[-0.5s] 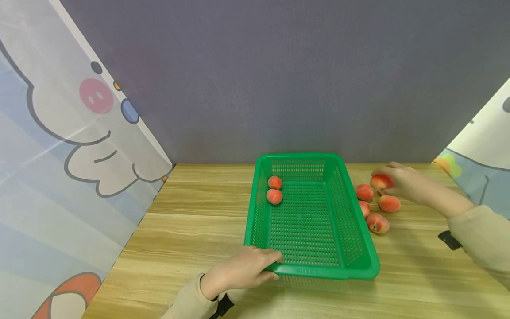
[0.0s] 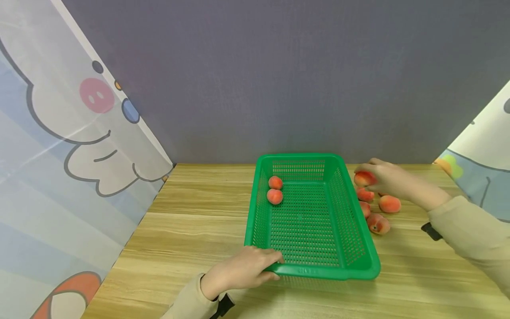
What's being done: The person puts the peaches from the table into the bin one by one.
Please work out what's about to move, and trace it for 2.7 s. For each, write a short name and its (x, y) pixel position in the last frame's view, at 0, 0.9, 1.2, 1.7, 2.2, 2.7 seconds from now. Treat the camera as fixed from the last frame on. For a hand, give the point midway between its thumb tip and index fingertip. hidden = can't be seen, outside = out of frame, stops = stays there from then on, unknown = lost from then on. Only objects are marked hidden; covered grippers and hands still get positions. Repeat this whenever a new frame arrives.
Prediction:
red and yellow peach: (365, 179) (325, 180) (313, 181) (296, 187) (284, 195) (277, 201)
right hand: (365, 182) (326, 184) (313, 186) (296, 193) (282, 199) (276, 210)

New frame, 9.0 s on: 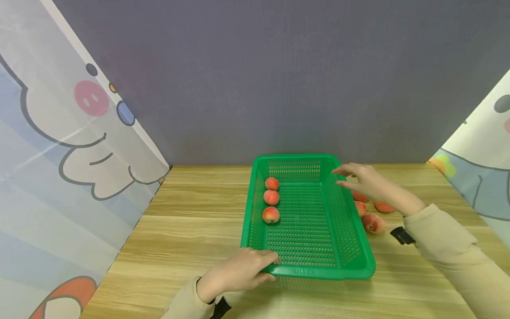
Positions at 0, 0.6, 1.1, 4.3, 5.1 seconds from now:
pinkish red peach: (374, 224) (374, 224) (374, 224) (379, 218) (382, 209)
right hand: (339, 179) (361, 185) (370, 196) (382, 218) (387, 214)

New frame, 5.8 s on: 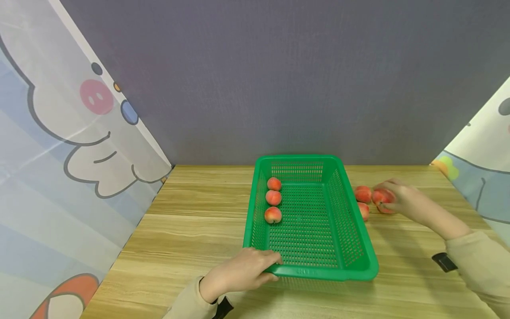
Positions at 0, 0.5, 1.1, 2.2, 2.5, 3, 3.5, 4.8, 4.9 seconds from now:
pinkish red peach: (382, 197) (374, 190) (348, 185) (299, 191) (289, 197) (278, 209) (273, 220) (271, 235) (271, 235)
right hand: (384, 202) (376, 196) (347, 190) (297, 196) (286, 203) (275, 216) (271, 227) (269, 244) (269, 244)

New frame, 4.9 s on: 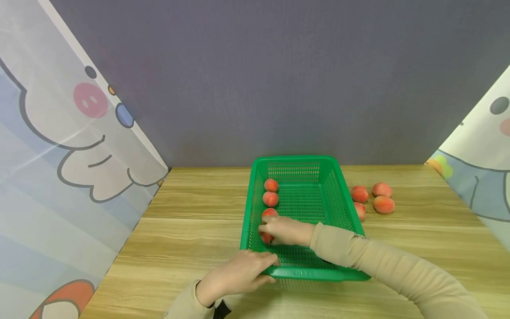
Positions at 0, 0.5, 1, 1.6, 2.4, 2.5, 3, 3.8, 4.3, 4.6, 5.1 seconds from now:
right hand: (266, 246) (266, 245) (266, 246) (267, 247) (268, 235) (269, 233) (276, 216) (309, 194) (337, 182) (353, 179) (361, 183)

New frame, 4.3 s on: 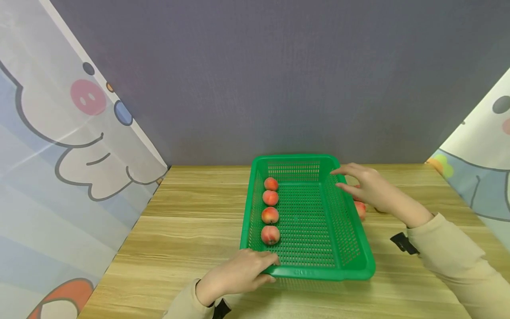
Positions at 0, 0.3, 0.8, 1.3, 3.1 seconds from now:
right hand: (338, 182) (354, 179) (362, 183) (360, 195) unknown

